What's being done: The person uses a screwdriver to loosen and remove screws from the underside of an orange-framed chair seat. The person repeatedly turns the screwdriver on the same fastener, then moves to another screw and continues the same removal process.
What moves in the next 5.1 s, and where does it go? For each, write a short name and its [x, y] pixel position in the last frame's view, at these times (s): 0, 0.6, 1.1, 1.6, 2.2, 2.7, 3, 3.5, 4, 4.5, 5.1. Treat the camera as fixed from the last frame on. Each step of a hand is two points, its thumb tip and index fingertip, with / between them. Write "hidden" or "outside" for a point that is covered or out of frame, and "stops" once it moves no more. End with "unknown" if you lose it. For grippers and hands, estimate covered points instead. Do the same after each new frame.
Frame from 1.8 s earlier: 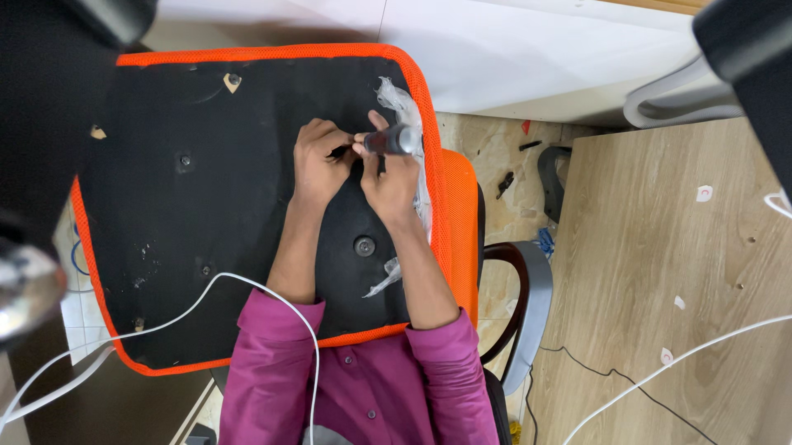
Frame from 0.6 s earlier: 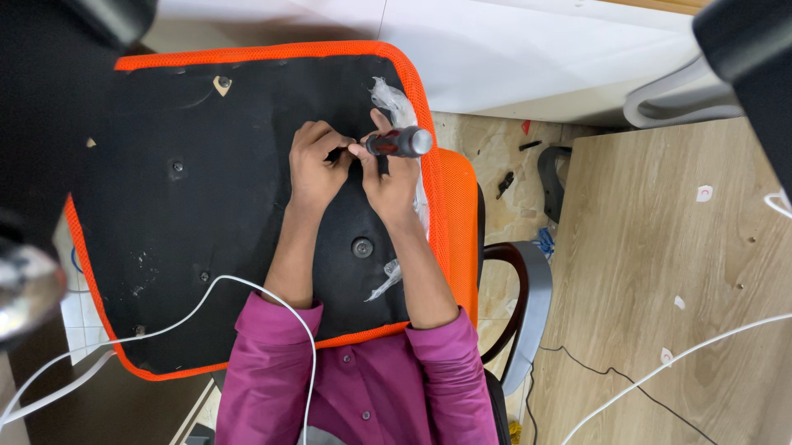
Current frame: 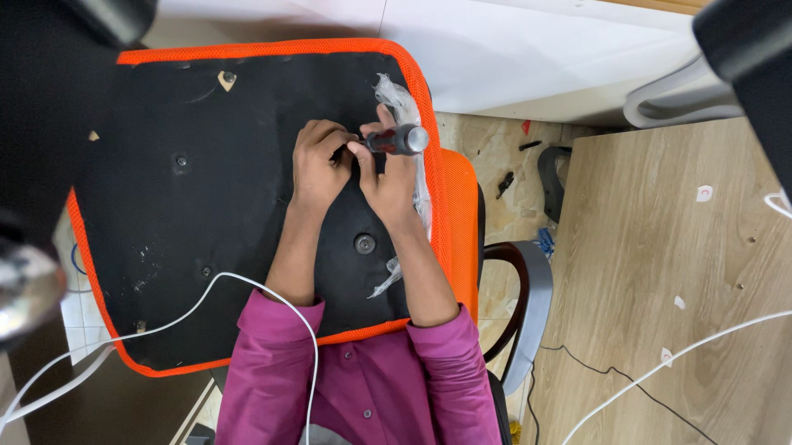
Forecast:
black and red screwdriver with silver cap: [391, 141] [397, 137] [391, 137] [376, 150] [367, 156] [373, 129] [385, 125] [394, 125] [391, 128] [399, 125] [381, 134]
right hand: [357, 144]/[380, 111] [363, 141]/[382, 115] [358, 141]/[376, 115] [348, 145]/[363, 120] [349, 148]/[360, 126] [364, 142]/[361, 126] [355, 140]/[369, 121] [370, 139]/[378, 114] [359, 135]/[377, 115] [361, 139]/[386, 108] [367, 144]/[366, 124]

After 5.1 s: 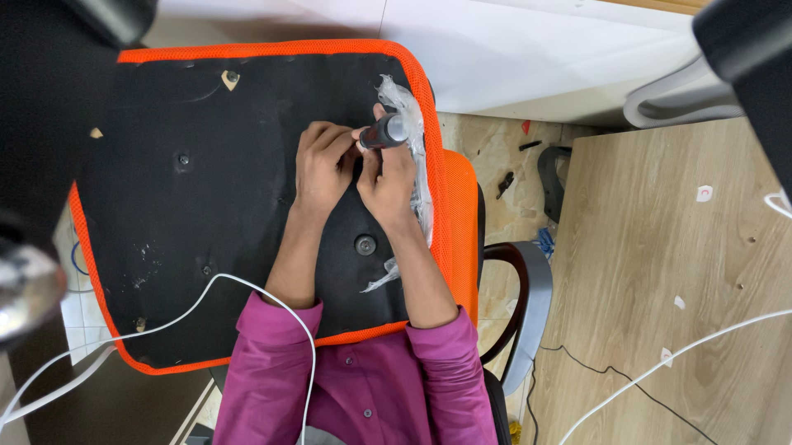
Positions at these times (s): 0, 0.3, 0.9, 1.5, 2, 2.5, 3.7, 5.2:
black and red screwdriver with silver cap: [381, 133] [396, 132] [388, 131] [384, 134] [404, 138] [420, 141] [403, 150] [399, 140]
right hand: [367, 143]/[366, 123] [360, 137]/[380, 118] [361, 141]/[379, 116] [371, 146]/[380, 116] [363, 141]/[381, 121] [372, 141]/[394, 115] [359, 146]/[380, 124] [367, 143]/[384, 124]

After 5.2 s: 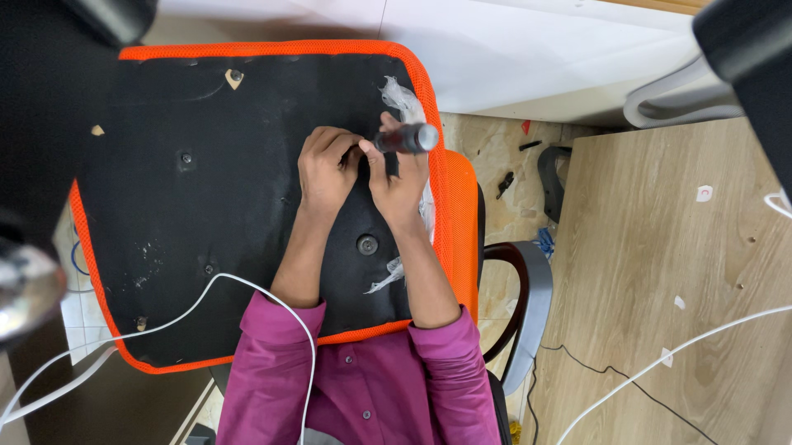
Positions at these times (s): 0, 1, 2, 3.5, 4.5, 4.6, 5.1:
black and red screwdriver with silver cap: [400, 140] [402, 139] [408, 143] [409, 155] stops

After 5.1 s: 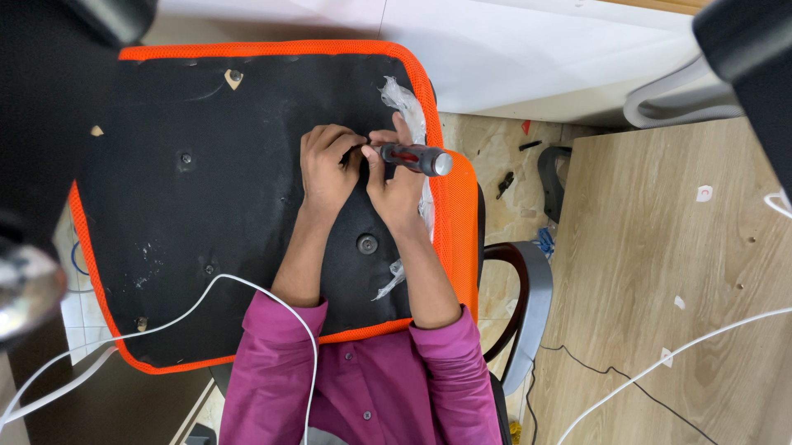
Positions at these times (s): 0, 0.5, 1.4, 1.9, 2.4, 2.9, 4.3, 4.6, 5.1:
black and red screwdriver with silver cap: [410, 157] [412, 154] [411, 152] [407, 147] [390, 169] [409, 146] [404, 151] [402, 129] [401, 142]
black chair seat with orange trim: [255, 201] [255, 202] [258, 201] [262, 200] [268, 202] [267, 212] [272, 205] stops
left hand: [358, 142]/[362, 142] [359, 143]/[362, 138] [363, 145]/[366, 142] [364, 145]/[368, 145] [374, 152]/[368, 157] [367, 166]/[367, 164] [381, 154]/[374, 158] [380, 153]/[373, 159] [383, 154]/[381, 153]
right hand: [367, 147]/[395, 115] [368, 146]/[405, 112] [370, 146]/[395, 119] [370, 143]/[387, 119] [368, 155]/[375, 134] [377, 156]/[385, 144] [378, 153]/[389, 144] [373, 143]/[394, 121] [369, 148]/[391, 124]

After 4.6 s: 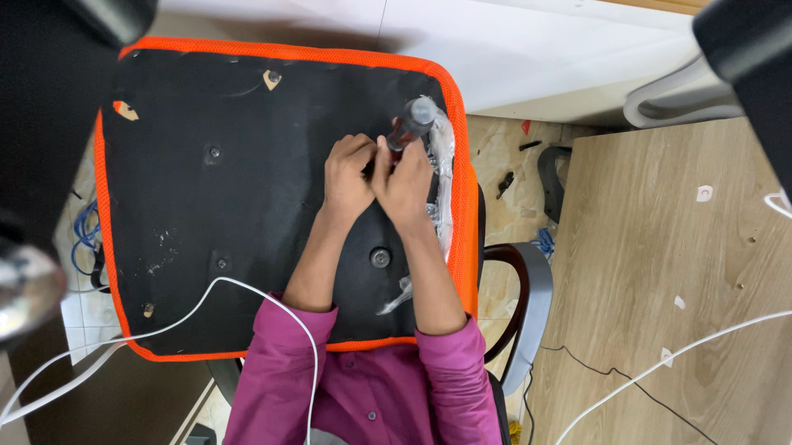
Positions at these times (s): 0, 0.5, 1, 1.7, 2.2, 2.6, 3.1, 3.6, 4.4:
black and red screwdriver with silver cap: [407, 129] [406, 141] [402, 140] [409, 137] [407, 145] [416, 140] [413, 139] [416, 140] [409, 141]

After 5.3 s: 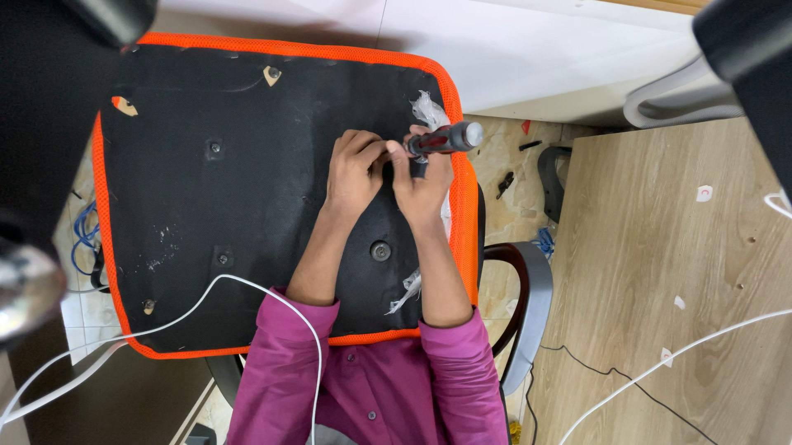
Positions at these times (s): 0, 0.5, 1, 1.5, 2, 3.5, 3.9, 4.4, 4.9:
black and red screwdriver with silver cap: [436, 141] [440, 150] [439, 160] [434, 151] [434, 151] [447, 158] [450, 156] [442, 157] [451, 152]
right hand: [394, 145]/[413, 131] [397, 147]/[411, 126] [391, 149]/[426, 116] [394, 148]/[414, 132] [391, 147]/[412, 125] [397, 148]/[429, 122] [399, 148]/[432, 119] [395, 147]/[435, 112] [401, 147]/[429, 133]

